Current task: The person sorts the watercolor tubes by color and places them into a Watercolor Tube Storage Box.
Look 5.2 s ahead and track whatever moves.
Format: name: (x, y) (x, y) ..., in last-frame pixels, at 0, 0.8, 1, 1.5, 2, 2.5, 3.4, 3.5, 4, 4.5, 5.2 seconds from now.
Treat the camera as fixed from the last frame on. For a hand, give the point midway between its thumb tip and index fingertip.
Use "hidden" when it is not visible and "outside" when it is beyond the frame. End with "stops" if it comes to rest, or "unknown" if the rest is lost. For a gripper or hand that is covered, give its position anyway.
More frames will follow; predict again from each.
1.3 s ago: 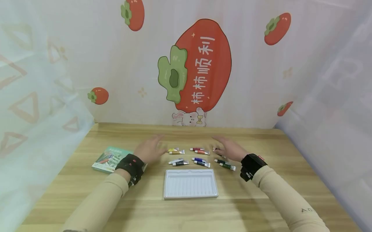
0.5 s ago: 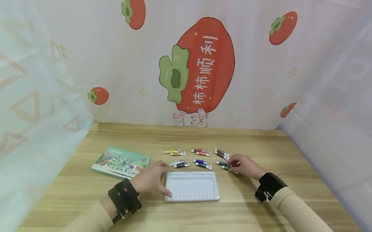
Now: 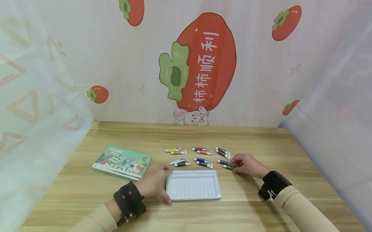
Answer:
green watercolor tube: (230, 168) (228, 164) (227, 164) (223, 158) (196, 164) (175, 182) (173, 185) stops
right hand: (229, 169) (227, 167) (227, 164) (221, 155) (194, 158) (171, 175) (169, 184) (169, 186) (168, 188) (168, 189) (197, 168)

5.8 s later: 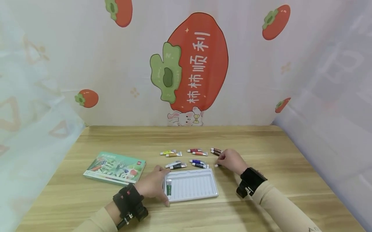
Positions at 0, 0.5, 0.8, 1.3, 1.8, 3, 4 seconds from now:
dark green watercolor tube: (220, 166) (223, 163) (225, 164) (224, 162) (217, 160) (175, 183) (173, 189)
right hand: (215, 165) (217, 163) (219, 163) (219, 159) (214, 155) (171, 175) (167, 186)

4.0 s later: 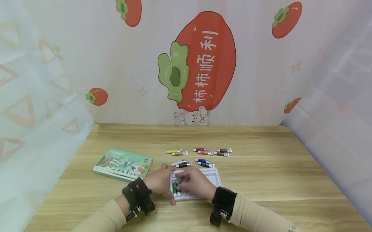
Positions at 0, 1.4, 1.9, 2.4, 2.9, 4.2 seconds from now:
right hand: (173, 184) (176, 189) (186, 190) (211, 158) (222, 148) (225, 153)

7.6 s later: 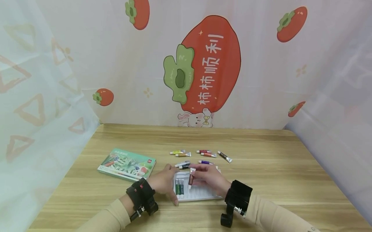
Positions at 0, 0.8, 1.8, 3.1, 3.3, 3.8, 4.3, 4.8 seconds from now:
reddish-brown watercolor tube: (191, 179) (187, 188) stops
right hand: (188, 171) (183, 182) (181, 188) (186, 185) (197, 178) (215, 167) (222, 159) (223, 156)

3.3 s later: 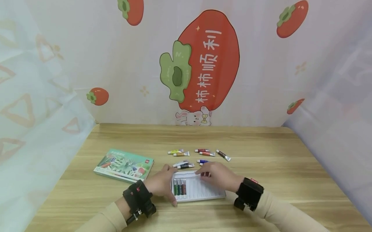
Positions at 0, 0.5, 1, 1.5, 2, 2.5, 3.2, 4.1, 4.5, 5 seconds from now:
dark brown watercolor tube: (223, 155) (223, 155) (223, 155) (223, 155) (222, 154) (222, 156) (223, 158) (215, 164) (211, 167) (206, 172)
right hand: (196, 179) (214, 166) (220, 159) (221, 155) (221, 157) (221, 159) (222, 161) (213, 167) (210, 169) (205, 174)

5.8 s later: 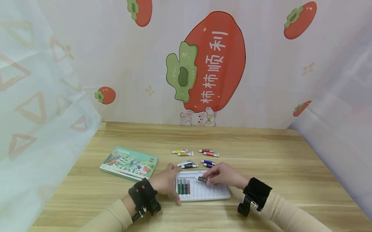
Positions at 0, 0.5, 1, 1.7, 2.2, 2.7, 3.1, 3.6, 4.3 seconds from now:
dark brown watercolor tube: (203, 180) (201, 182) (198, 182) (195, 182) (192, 187) stops
right hand: (203, 182) (201, 185) (200, 183) (191, 176) (188, 182) (188, 184) (187, 189) (188, 190) (197, 166)

